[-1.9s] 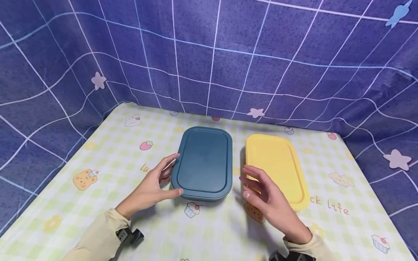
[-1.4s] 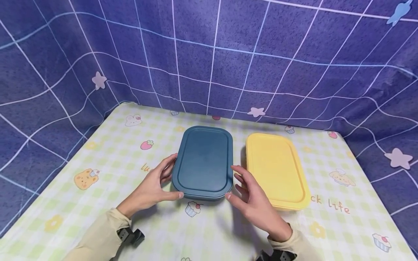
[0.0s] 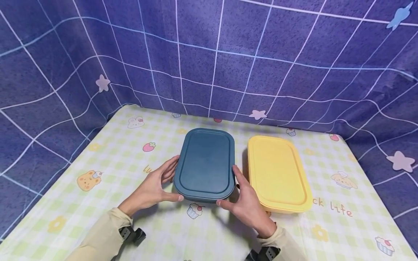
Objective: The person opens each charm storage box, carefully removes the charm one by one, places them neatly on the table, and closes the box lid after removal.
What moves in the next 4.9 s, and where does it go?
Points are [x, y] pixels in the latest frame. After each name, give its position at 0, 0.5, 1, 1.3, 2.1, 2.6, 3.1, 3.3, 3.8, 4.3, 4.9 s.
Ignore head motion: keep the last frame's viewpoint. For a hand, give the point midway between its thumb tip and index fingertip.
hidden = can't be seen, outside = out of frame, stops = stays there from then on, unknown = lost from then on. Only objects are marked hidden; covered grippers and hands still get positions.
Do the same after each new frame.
dark teal box lid: [206, 162] [206, 158] [205, 154] [205, 147] [201, 141] [197, 161] [169, 157] [152, 152] [135, 156] stops
left hand: [177, 176] [176, 170] [168, 157] [157, 144] [164, 145] [160, 151] [135, 149] [120, 148] [103, 153] [108, 153] [107, 152]
right hand: [221, 182] [222, 177] [224, 170] [230, 168] [235, 164] [230, 165] [238, 173] [250, 176] [256, 176] [254, 178] [251, 180]

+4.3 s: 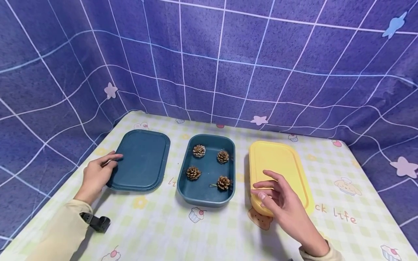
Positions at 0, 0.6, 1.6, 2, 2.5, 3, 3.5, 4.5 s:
left hand: [114, 156] [113, 156] [170, 156] [228, 168] [256, 188] [259, 192] [258, 192] [264, 186]
right hand: [254, 181] [251, 183] [270, 178] [285, 178] [290, 187] [286, 199] [291, 196] [303, 192]

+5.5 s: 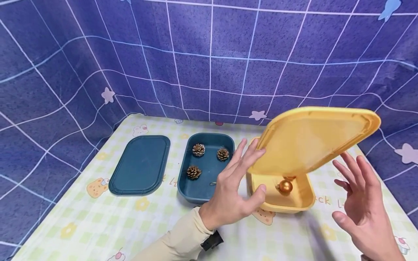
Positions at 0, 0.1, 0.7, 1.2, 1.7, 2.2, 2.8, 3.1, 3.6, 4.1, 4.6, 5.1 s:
yellow box lid: [310, 141] [305, 141] [286, 169] [284, 178] [289, 177] [322, 174] [332, 180] [331, 180] [319, 187] stops
left hand: [259, 169] [259, 170] [257, 172] [256, 176] [234, 172] [179, 172] [182, 178] stops
right hand: [338, 184] [336, 184] [314, 184] [312, 185] [317, 182] [355, 179] [360, 184] [353, 182] [351, 176] [297, 147] [256, 149] [214, 159]

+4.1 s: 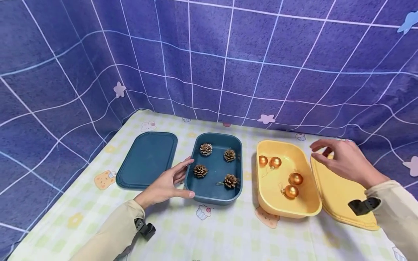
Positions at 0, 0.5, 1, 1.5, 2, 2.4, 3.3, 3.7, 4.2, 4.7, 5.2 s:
brown pine cone charm: [201, 171] [201, 171] [201, 171] [201, 171] [201, 171] [200, 171] [203, 164] [206, 173] [209, 189] [201, 211] [194, 223]
right hand: [307, 152] [267, 151] [224, 159] [202, 150] [195, 157] [194, 168] [196, 164] [198, 173] [203, 189] [194, 210] [189, 224]

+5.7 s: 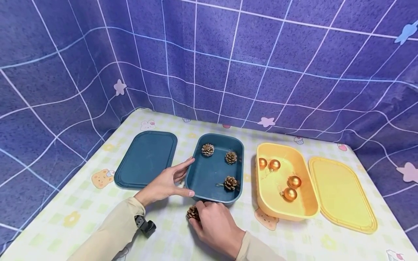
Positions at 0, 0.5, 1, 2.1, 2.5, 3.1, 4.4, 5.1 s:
right hand: [191, 217] [191, 215] [193, 217] [192, 176] [191, 165] [200, 152] stops

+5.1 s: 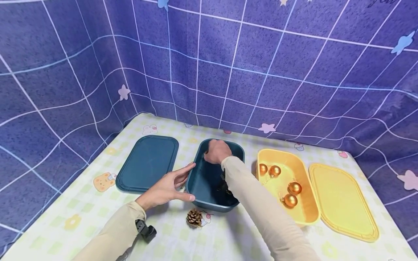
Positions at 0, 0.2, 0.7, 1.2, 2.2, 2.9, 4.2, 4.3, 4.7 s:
white-tipped pine cone charm: [206, 154] [206, 154] [208, 161] [212, 182] [210, 225] [212, 222] stops
right hand: [202, 157] [202, 157] [200, 163] [204, 184] [203, 229] [208, 226] [205, 224] [205, 224] [208, 226]

